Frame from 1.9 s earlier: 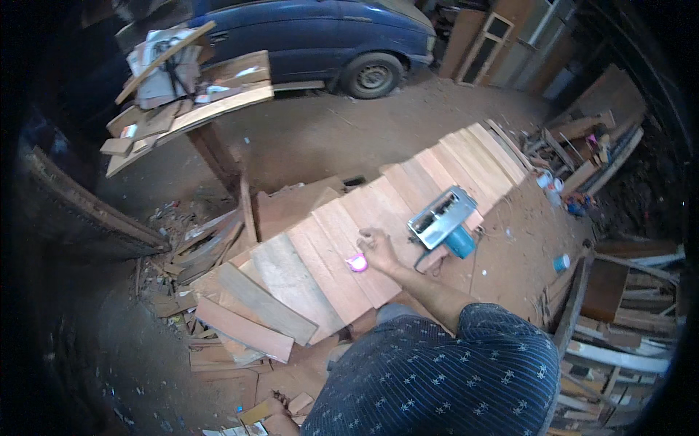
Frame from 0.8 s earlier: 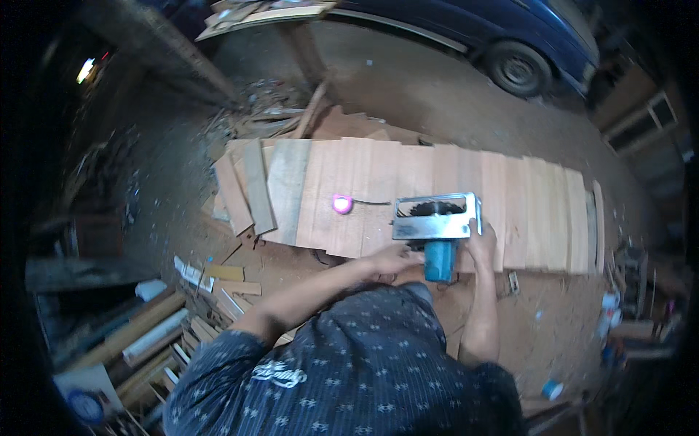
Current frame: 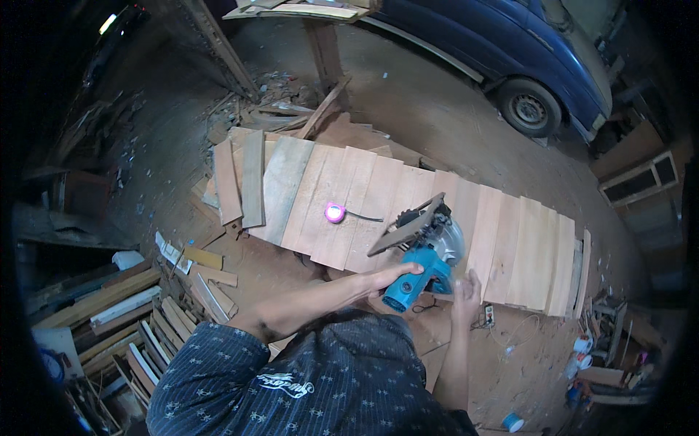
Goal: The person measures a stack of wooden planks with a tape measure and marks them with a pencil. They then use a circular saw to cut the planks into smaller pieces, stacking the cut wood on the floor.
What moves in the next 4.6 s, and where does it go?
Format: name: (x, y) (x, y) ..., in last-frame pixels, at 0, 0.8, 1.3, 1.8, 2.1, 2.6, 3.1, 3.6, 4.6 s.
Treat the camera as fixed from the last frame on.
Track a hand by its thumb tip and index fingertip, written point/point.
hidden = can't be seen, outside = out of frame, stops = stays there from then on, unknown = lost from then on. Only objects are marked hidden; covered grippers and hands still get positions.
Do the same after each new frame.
teal circular saw: (421, 251) (405, 271) (425, 272) (433, 304) (420, 314) (387, 377) (383, 406) (366, 411) (435, 386)
pink and turquoise tape measure: (335, 214) (338, 212) (311, 208) (314, 365) (386, 414) (380, 428) (347, 434) outside hidden
left hand: (424, 269)/(428, 279) (344, 224)/(340, 210) (313, 206)/(320, 217) (318, 362)/(322, 365) (376, 413)/(388, 410) (374, 430)/(382, 429) (351, 434)/outside (360, 429)/(359, 432) (321, 390)/(324, 388)
right hand: (462, 280)/(468, 273) (419, 292)/(424, 286) (439, 284)/(444, 288) (443, 293)/(443, 283) (426, 300)/(423, 292) (395, 372)/(393, 362) (393, 423)/(395, 417) (385, 431)/(378, 420) (429, 392)/(432, 370)

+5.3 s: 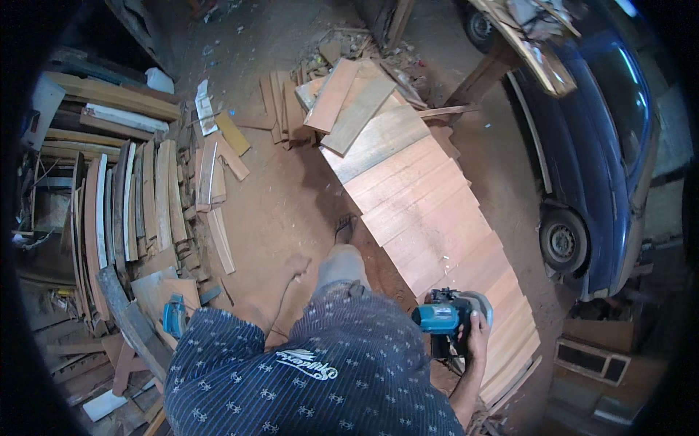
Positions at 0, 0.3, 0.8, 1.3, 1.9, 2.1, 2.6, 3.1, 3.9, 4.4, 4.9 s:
teal circular saw: (454, 319) (471, 279) (449, 276) (450, 274) (466, 281) (464, 279) (475, 250) stops
narrow reddish plank: (332, 95) (332, 95) (330, 88) (341, 78) (378, 55) (404, 78) (415, 154) (395, 158) (430, 170) (433, 162) (438, 167)
narrow grey-brown plank: (358, 116) (358, 116) (358, 116) (358, 116) (358, 116) (358, 116) (358, 116) (363, 106) (377, 110) (382, 129) (385, 152)
left hand: (310, 258)/(307, 265) (299, 176)/(296, 179) (310, 123)/(301, 128) (327, 107)/(329, 115) (349, 109)/(361, 120) (377, 120)/(368, 126) (366, 167)/(363, 176) (355, 144)/(336, 121) (351, 118)/(375, 137) (374, 159)/(352, 147) (374, 169)/(367, 170)
right hand: (473, 312)/(465, 312) (455, 260)/(465, 254) (409, 276)/(418, 268) (408, 270)/(416, 265) (431, 287)/(437, 279) (418, 284)/(423, 278) (449, 177)/(453, 156) (423, 210)/(432, 209) (431, 216)/(436, 220) (434, 202)/(440, 205) (441, 198)/(446, 203)

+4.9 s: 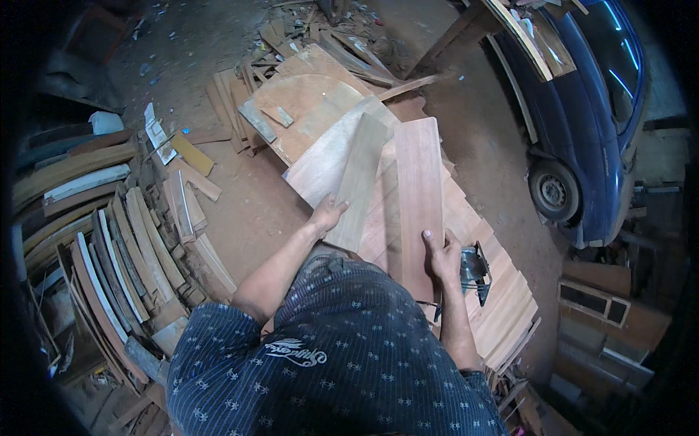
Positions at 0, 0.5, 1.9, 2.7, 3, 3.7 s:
narrow reddish plank: (421, 205) (368, 238) (302, 117) (308, 126) stops
narrow grey-brown plank: (358, 181) (343, 201) (272, 123) (293, 112) stops
wide grey weathered plank: (329, 158) (329, 158) (329, 158) (364, 145) (378, 150) (383, 179)
left hand: (350, 201)/(343, 196) (305, 211)/(310, 220) (295, 141)/(285, 127) (320, 178)/(319, 181) (337, 190)/(334, 189) (338, 198)/(317, 190)
right hand: (427, 233)/(432, 231) (421, 241)/(414, 225) (435, 283)/(412, 264) (414, 266)/(409, 262) (396, 231)/(390, 232) (429, 288)/(430, 278)

